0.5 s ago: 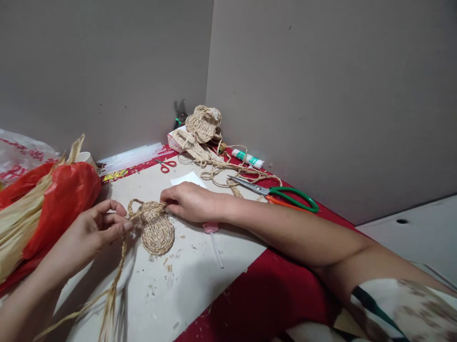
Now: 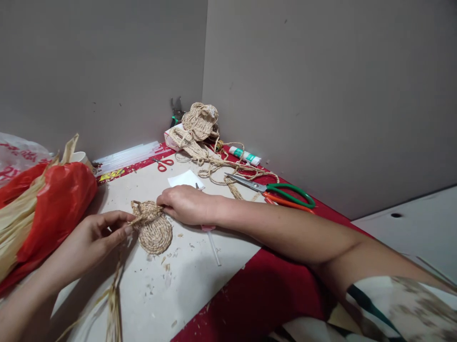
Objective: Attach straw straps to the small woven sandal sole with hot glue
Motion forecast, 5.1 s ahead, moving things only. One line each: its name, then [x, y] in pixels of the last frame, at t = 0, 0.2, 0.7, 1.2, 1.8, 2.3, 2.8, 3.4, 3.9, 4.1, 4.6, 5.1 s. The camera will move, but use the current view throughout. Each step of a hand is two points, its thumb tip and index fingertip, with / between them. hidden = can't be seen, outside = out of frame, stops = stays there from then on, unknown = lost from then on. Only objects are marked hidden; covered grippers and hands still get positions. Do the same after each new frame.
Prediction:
braided straw strap with frayed end: [122, 253] [121, 251] [105, 249] [124, 243] [127, 242] [129, 242] [134, 240] [130, 242] [132, 247] [132, 252] stops
left hand: [135, 229]/[138, 226] [133, 222]/[127, 218] [126, 219]/[122, 213] [130, 223]/[127, 209] [121, 217]/[111, 216] [126, 221]/[124, 216] [143, 223]/[137, 222] [141, 219]/[131, 216] [139, 218]/[131, 199] [137, 221]/[139, 206] [138, 220]/[141, 207] [141, 215]/[141, 208]

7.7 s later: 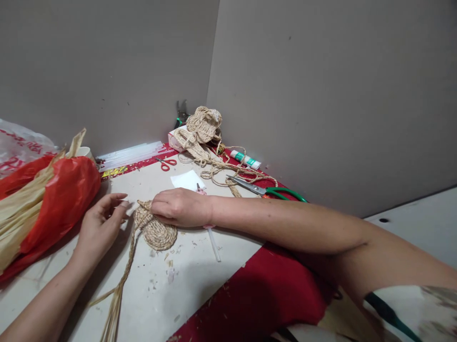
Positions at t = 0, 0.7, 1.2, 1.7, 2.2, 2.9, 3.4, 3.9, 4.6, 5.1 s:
small woven straw sandal sole: [157, 228] [156, 228] [157, 227] [157, 228] [156, 227] [157, 225] [156, 226] [155, 227] [167, 229] [171, 237]
braided straw strap with frayed end: [132, 250] [131, 252] [147, 236] [152, 231] [152, 233] [158, 240] [157, 259] [179, 309] [188, 259] [196, 264]
left hand: [131, 204]/[128, 198] [144, 232]/[135, 236] [143, 217]/[132, 221] [146, 224]/[136, 225] [142, 206]/[140, 198] [146, 212]/[143, 208] [146, 214]/[142, 208] [151, 224]/[143, 213] [154, 232]/[156, 208] [164, 224]/[159, 221]
right hand: [155, 215]/[158, 216] [156, 214]/[157, 214] [155, 213]/[157, 213] [156, 215]/[156, 216] [157, 211]/[153, 209] [163, 212]/[156, 204] [175, 220]/[168, 221] [190, 270]/[184, 273] [186, 215]/[182, 208] [194, 219]/[188, 211]

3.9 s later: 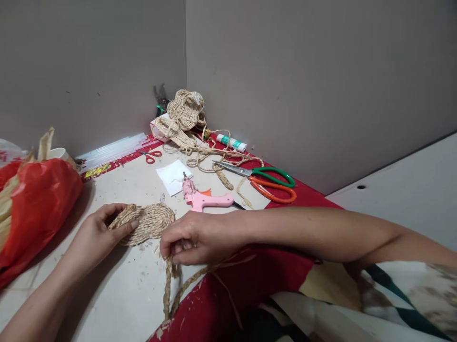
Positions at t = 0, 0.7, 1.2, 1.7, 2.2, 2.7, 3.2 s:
small woven straw sandal sole: [144, 223] [151, 225] [154, 232] [153, 245] [154, 245] [156, 245] [159, 235]
braided straw strap with frayed end: [167, 299] [171, 252] [177, 257] [169, 273] [167, 275] [167, 272] [173, 275]
left hand: [138, 221]/[131, 211] [138, 229]/[141, 205] [148, 221]/[145, 217] [156, 229]/[155, 222] [163, 236]/[158, 223] [165, 239]/[159, 223] [154, 224]/[150, 212]
right hand: [177, 261]/[171, 264] [169, 209]/[164, 202] [177, 211]/[169, 205] [168, 221]/[161, 227] [165, 219]/[161, 225] [165, 222]/[158, 225] [179, 223]/[173, 227]

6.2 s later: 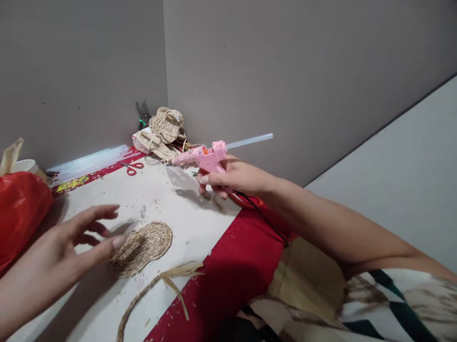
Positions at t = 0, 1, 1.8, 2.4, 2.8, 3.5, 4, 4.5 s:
small woven straw sandal sole: [143, 248] [138, 248] [123, 252] [127, 253] [124, 254] [119, 248] [115, 252] [119, 247]
braided straw strap with frayed end: [136, 300] [136, 300] [136, 300] [136, 300] [136, 300] outside [111, 240] [72, 221]
pink hot glue gun: [206, 160] [170, 201] [166, 242] [164, 247] [172, 233] [161, 275] [159, 174] [103, 171]
left hand: [123, 245]/[120, 210] [119, 249]/[114, 251] [107, 251]/[101, 239] [119, 251]/[111, 244] [117, 251]/[108, 241] [105, 243]/[104, 236] [64, 247]/[71, 240] [94, 257]/[96, 262]
right hand: [199, 181]/[202, 185] [163, 219]/[158, 216] [158, 265]/[172, 252] [156, 268]/[171, 258] [161, 257]/[179, 245] [167, 292]/[174, 280] [153, 206]/[163, 198] [108, 198]/[113, 190]

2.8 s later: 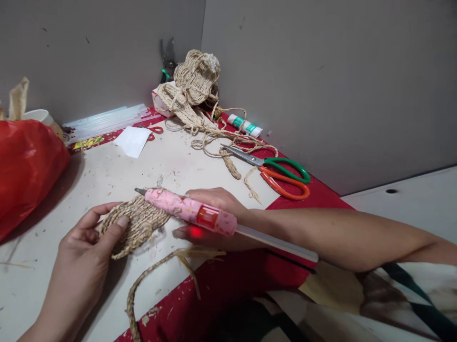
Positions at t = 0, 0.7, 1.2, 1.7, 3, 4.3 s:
small woven straw sandal sole: [136, 224] [130, 218] [127, 220] [130, 216] [130, 218] [135, 217]
braided straw strap with frayed end: [134, 290] [122, 338] [118, 216] [71, 183] [55, 187] [110, 208]
pink hot glue gun: [190, 211] [174, 258] [193, 124] [101, 119] [67, 154] [175, 239]
left hand: [129, 220]/[120, 207] [115, 210]/[116, 202] [71, 210]/[81, 202] [103, 224]/[107, 228] [107, 206]/[99, 208] [113, 213]/[110, 200]
right hand: [177, 237]/[199, 228] [182, 274]/[190, 264] [177, 180]/[195, 169] [112, 160]/[119, 150] [84, 169]/[104, 171] [168, 235]/[173, 234]

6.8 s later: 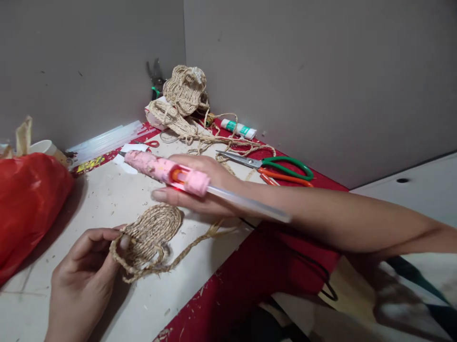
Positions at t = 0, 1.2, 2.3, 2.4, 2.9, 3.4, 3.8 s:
braided straw strap with frayed end: [166, 268] [152, 274] [151, 271] [151, 271] [169, 264] stops
pink hot glue gun: [167, 172] [178, 248] [179, 250] [180, 251] [162, 191] [160, 192] [158, 198]
left hand: [129, 245]/[119, 240] [128, 249]/[122, 249] [127, 246]/[120, 245] [126, 245]/[119, 245] [124, 243]/[115, 243] [131, 241]/[122, 236] [130, 243]/[121, 234]
right hand: [153, 204]/[164, 195] [191, 258]/[198, 244] [199, 254]/[205, 249] [199, 254]/[206, 248] [164, 215]/[167, 204] [173, 219]/[162, 207] [166, 223]/[170, 211]

